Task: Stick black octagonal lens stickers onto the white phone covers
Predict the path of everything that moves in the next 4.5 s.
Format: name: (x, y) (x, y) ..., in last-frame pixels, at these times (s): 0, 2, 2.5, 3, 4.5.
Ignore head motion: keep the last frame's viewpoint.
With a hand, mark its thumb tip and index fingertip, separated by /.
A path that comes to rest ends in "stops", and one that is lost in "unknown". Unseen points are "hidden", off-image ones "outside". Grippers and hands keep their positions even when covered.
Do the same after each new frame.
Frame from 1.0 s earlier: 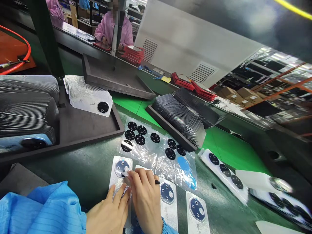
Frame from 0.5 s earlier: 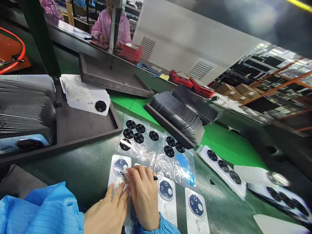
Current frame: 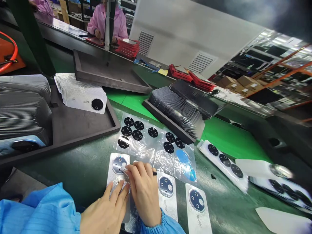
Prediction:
black tweezers with white wipe: (136, 170) outside outside (135, 165) (133, 166)
right hand: (130, 170)/(126, 170) outside (294, 191)/(276, 192) (132, 164)/(129, 165) (132, 166)/(126, 167)

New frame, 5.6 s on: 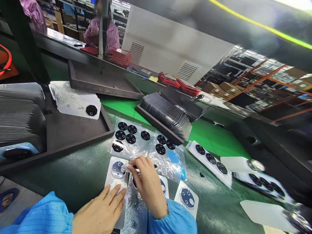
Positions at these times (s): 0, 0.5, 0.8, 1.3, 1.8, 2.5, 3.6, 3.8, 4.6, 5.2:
black tweezers with white wipe: (134, 169) (243, 200) (210, 181) (209, 182) (209, 186) stops
white phone cover: (186, 208) (186, 208) (186, 208) (187, 213) (190, 218) (190, 212) stops
right hand: (133, 165)/(130, 168) (241, 195)/(233, 190) (218, 183)/(211, 180) (226, 188)/(220, 179) (209, 204)/(199, 195) (199, 192)/(196, 188) outside outside (177, 189)/(168, 183) (164, 176)/(160, 178)

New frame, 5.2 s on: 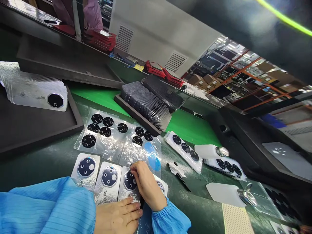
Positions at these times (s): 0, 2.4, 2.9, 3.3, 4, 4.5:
bunch of blue protective films: hidden hidden (105, 211) (89, 212) (83, 216) (83, 217)
left hand: (136, 227)/(139, 219) outside (104, 233)/(120, 233) (96, 218)/outside (79, 220)/(90, 217) (78, 217)/(93, 215)
right hand: (134, 170)/(131, 173) (117, 166)/(112, 169) (110, 212)/(106, 209) unknown

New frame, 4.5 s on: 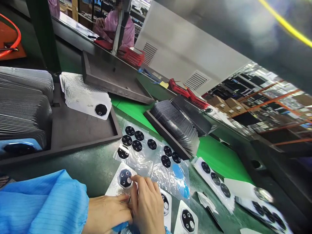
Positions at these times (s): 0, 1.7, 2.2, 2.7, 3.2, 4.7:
white phone cover: (186, 225) (186, 225) (186, 225) (186, 225) (186, 225) (142, 210)
bunch of blue protective films: (120, 227) hidden hidden (223, 200) (230, 182) (230, 182)
left hand: (115, 226)/(132, 228) (161, 230)/outside outside outside outside (153, 203)/(135, 173)
right hand: (137, 182)/(133, 181) (156, 228)/(148, 217) outside (185, 169)/(183, 166) (201, 208)/(196, 208) (166, 166)/(168, 155)

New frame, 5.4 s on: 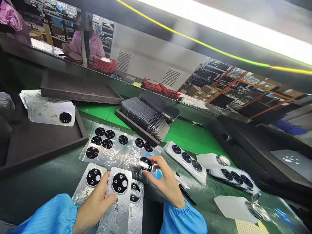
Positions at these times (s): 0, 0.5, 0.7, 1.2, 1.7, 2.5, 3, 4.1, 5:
black octagonal lens sticker: (146, 164) (145, 168) (145, 169) (144, 169) (144, 165) (136, 160) stops
small black tape piece: (178, 174) (178, 174) (178, 174) (178, 174) (178, 174) (178, 174) (178, 174) (160, 171) (129, 179)
left hand: (118, 192)/(114, 169) (121, 188)/(123, 168) (121, 188)/(121, 169) (121, 189)/(121, 167) (120, 188)/(120, 166) (119, 189)/(119, 167) (121, 188)/(119, 167) (120, 190)/(120, 168) (119, 192)/(118, 172)
right hand: (145, 169)/(147, 159) (145, 173)/(146, 163) (144, 173)/(145, 164) (144, 173)/(145, 164) (144, 169)/(145, 160) (143, 163)/(144, 153) (189, 177)/(188, 172) (164, 176)/(157, 170) (131, 185)/(126, 182)

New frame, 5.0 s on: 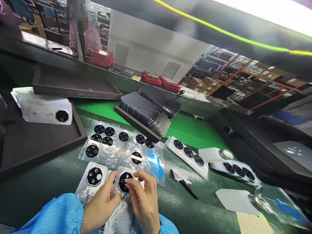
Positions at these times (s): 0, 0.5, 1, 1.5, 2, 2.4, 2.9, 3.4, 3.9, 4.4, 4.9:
white phone cover: (121, 204) (121, 205) (121, 206) (121, 205) (121, 204) (122, 204) (122, 205) (161, 223) (157, 223) stops
small black tape piece: (130, 178) (128, 178) (128, 179) (131, 177) (146, 173) (154, 176) (160, 177) (196, 192) (175, 199) (173, 205) (174, 206)
left hand: (120, 191)/(119, 171) (121, 192)/(118, 170) (120, 192)/(121, 169) (122, 191)/(122, 169) (125, 191)/(128, 172) (122, 190)/(123, 167) (123, 190)/(121, 168) (157, 224)/(153, 187) (157, 216)/(160, 222) (162, 223)/(164, 224) (167, 225)/(165, 225)
right hand: (133, 184)/(127, 181) (132, 185)/(125, 181) (132, 184)/(126, 181) (138, 178)/(134, 178) (150, 172)/(147, 176) (159, 173)/(152, 182) (165, 173)/(158, 185) (201, 195)/(195, 191) (182, 203)/(179, 203) (179, 209)/(179, 209) (180, 209)/(180, 209)

